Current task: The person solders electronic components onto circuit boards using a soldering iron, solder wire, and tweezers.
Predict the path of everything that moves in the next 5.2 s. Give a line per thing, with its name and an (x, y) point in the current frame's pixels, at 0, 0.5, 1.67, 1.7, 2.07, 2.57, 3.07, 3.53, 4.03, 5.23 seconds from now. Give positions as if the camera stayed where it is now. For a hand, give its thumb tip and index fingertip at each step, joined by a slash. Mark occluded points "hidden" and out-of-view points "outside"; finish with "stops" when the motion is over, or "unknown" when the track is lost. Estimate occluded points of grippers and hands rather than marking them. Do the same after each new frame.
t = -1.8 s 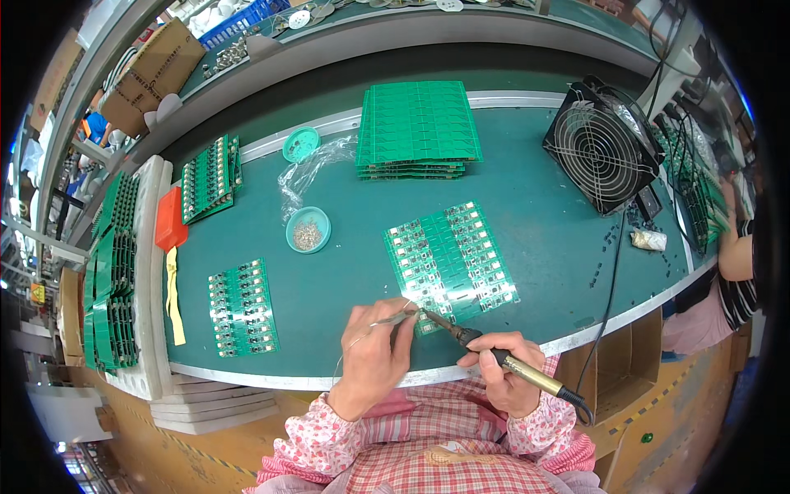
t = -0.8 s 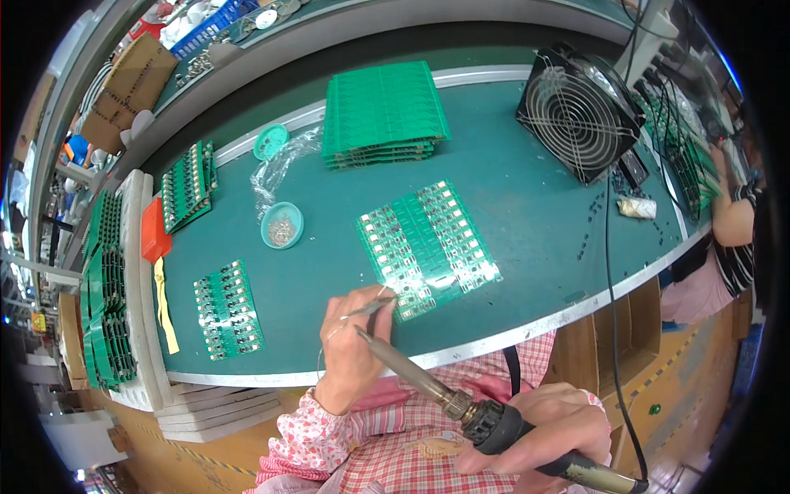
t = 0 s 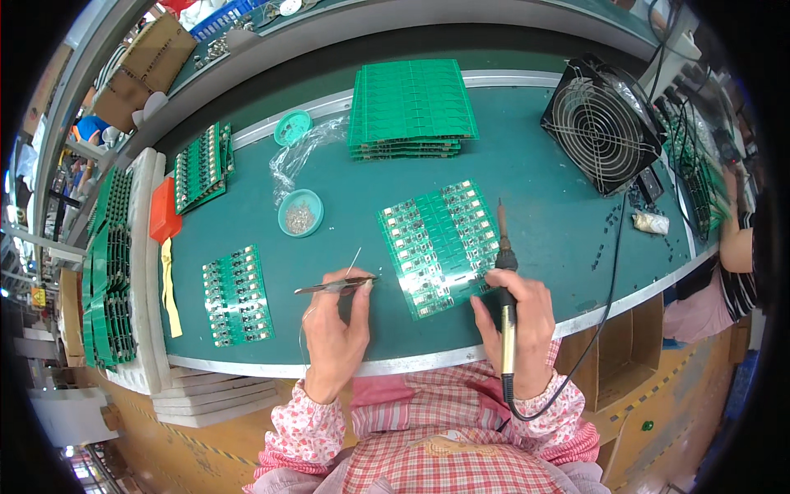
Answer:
soldering iron with black and gold handle: (507, 287) (473, 288) (487, 289) (485, 290) (577, 285) (528, 301) (528, 301) (528, 301) (529, 301) (502, 313)
metal tweezers: (336, 285) (336, 283) (345, 284) (344, 285) (345, 285) (344, 279) (342, 285) (343, 285) (346, 285) (378, 315)
thin solder wire: (327, 294) (325, 293) (333, 293) (334, 294) (333, 295) (333, 290) (331, 291) (330, 293) (334, 293) (354, 328)
left hand: (364, 287)/(359, 278) (362, 283)/(357, 273) (367, 286)/(366, 278) (366, 286)/(366, 279) (367, 290)/(365, 282) (368, 280)/(366, 272) (368, 286)/(367, 275) (368, 288)/(366, 276) (368, 285)/(368, 273) (401, 313)/(404, 303)
right hand: (478, 303)/(495, 274) (475, 301)/(462, 274) (478, 320)/(461, 298) (478, 323)/(461, 301) (561, 293)/(558, 273) (506, 302)/(505, 288) (504, 302)/(508, 291) (505, 303)/(509, 292) (505, 304)/(509, 294) (483, 326)/(481, 300)

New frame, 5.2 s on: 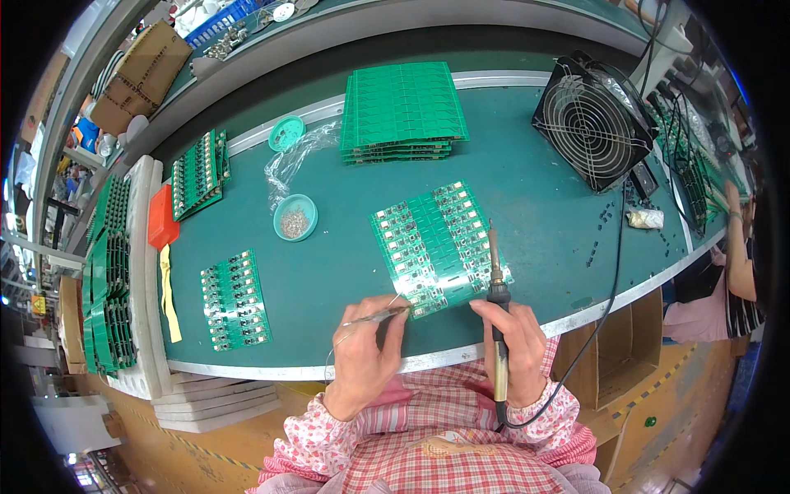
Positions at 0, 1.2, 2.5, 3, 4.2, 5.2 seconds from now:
soldering iron with black and gold handle: (499, 314) (506, 347) (499, 353) (502, 349) (493, 298) (494, 300)
metal tweezers: (375, 317) (385, 317) (388, 318) (389, 318) (339, 282) (341, 283)
thin solder wire: (352, 331) (355, 334) (355, 336) (356, 338) (325, 294) (327, 295)
left hand: (398, 315)/(401, 305) (402, 316)/(405, 306) (403, 317)/(407, 306) (403, 316)/(406, 306) (360, 282)/(358, 276) (362, 283)/(361, 277)
right hand: (480, 327)/(477, 302) (479, 354)/(484, 338) (466, 351)/(470, 343) (477, 353)/(479, 342) (469, 317)/(472, 286) (471, 317)/(475, 289)

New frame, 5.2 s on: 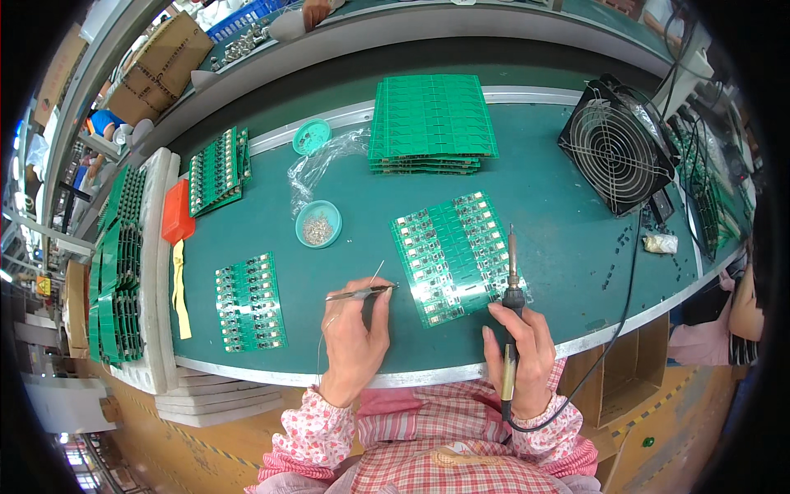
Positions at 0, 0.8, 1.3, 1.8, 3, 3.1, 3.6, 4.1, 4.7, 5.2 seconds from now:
soldering iron with black and gold handle: (512, 317) (510, 318) (511, 320) (522, 380) (507, 380) (506, 383) (524, 382) (538, 318) (549, 280) (604, 298)
metal tweezers: (360, 293) (398, 333) (401, 335) (403, 335) (406, 336) (406, 336) (407, 336) (406, 334) (394, 333) (359, 345)
thin solder wire: (346, 304) (369, 346) (371, 347) (373, 350) (374, 353) (374, 352) (375, 352) (374, 349) (369, 347) (347, 351)
green circuit board panel with components: (458, 257) (458, 257) (458, 257) (458, 257) (458, 257) (458, 257) (458, 257) (458, 257) (466, 254) (496, 273)
left hand: (382, 294)/(381, 288) (417, 332)/(421, 323) stops
right hand: (487, 333)/(494, 306) (488, 331)/(494, 307) (488, 333)/(497, 310) (497, 386)/(501, 370) (480, 374)/(482, 365) (479, 376)/(480, 367) (499, 379)/(501, 372) (516, 326)/(524, 302) (505, 298)/(537, 268) (563, 303)/(599, 274)

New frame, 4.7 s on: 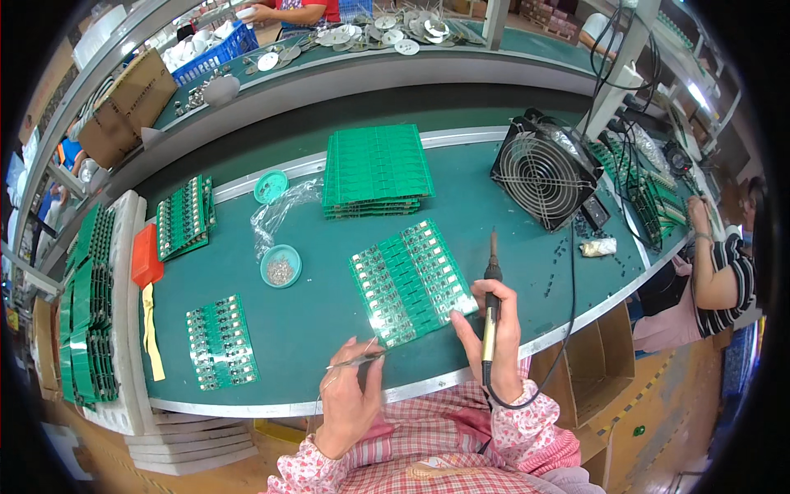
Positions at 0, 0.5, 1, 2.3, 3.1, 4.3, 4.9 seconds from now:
soldering iron with black and gold handle: (491, 296) (542, 301) (439, 275) (472, 321) (464, 329) (493, 344) (466, 342)
metal tweezers: (357, 361) (326, 374) (342, 384) (321, 327) (326, 328) (355, 331) (359, 331)
thin solder wire: (336, 375) (315, 380) (324, 396) (306, 339) (311, 340) (330, 351) (331, 352)
green circuit board panel with components: (412, 283) (440, 293) (451, 341) (433, 337) stops
left hand: (374, 360)/(375, 351) (358, 366)/(352, 354) (368, 385)/(363, 372) (341, 328)/(337, 318) (346, 329)/(344, 321) (371, 331)/(371, 322) (372, 333)/(373, 321)
right hand: (453, 318)/(479, 287) (504, 312)/(534, 282) (433, 305)/(415, 269) (464, 340)/(458, 313) (460, 345)/(453, 321) (471, 350)/(484, 335) (444, 351)/(453, 332)

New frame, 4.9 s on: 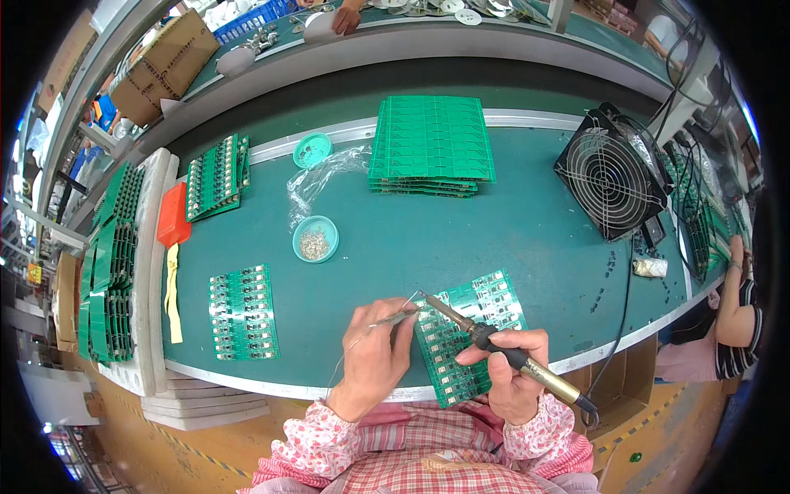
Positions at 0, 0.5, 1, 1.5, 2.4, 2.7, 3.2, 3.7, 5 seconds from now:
soldering iron with black and gold handle: (506, 351) (499, 350) (500, 344) (493, 357) (499, 353) (503, 351) (510, 338) (573, 394) (567, 367)
metal tweezers: (394, 317) (394, 318) (394, 319) (397, 318) (396, 320) (390, 320) (375, 313) (377, 284) (355, 297)
thin solder wire: (360, 336) (362, 337) (363, 338) (364, 338) (364, 338) (361, 335) (357, 324) (359, 300) (414, 406)
right hand: (482, 357)/(495, 337) (478, 357)/(489, 339) (478, 340)/(485, 330) (463, 351)/(472, 338) (470, 353)/(483, 339) (477, 348)/(490, 335) (487, 330)/(496, 317) (561, 379)/(570, 369) (543, 379)/(552, 357)

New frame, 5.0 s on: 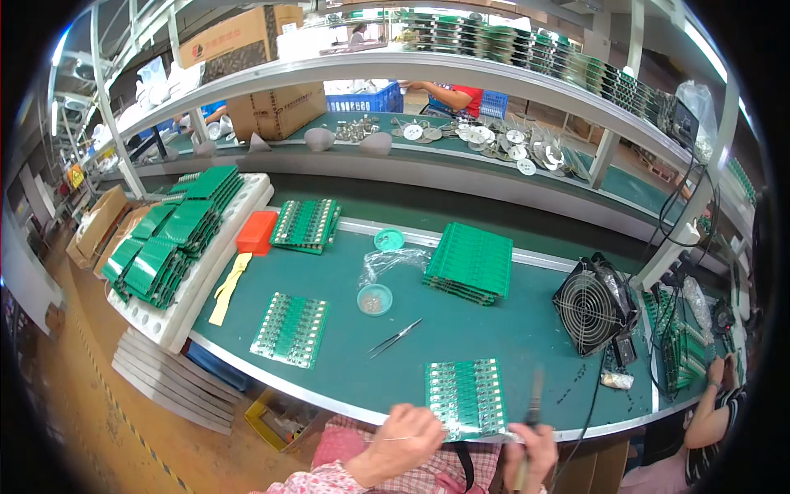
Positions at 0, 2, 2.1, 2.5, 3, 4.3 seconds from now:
soldering iron with black and gold handle: (530, 435) (458, 443) (454, 451) (427, 441) (462, 419) (503, 404)
metal tweezers: (395, 337) (395, 337) (395, 337) (395, 337) (395, 337) (357, 321)
thin solder wire: (401, 438) outside (416, 440) (383, 449) (374, 406) (332, 341)
left hand: (439, 432)/(430, 432) (142, 430)/(147, 441) (229, 428)/(229, 426) (362, 426)/(385, 431) (406, 423)/(390, 421) (372, 341)/(374, 330)
right hand: (508, 441)/(519, 425) (438, 445)/(443, 445) (434, 448)/(441, 445) (399, 449)/(404, 439) (429, 426)/(437, 416) (483, 409)/(490, 400)

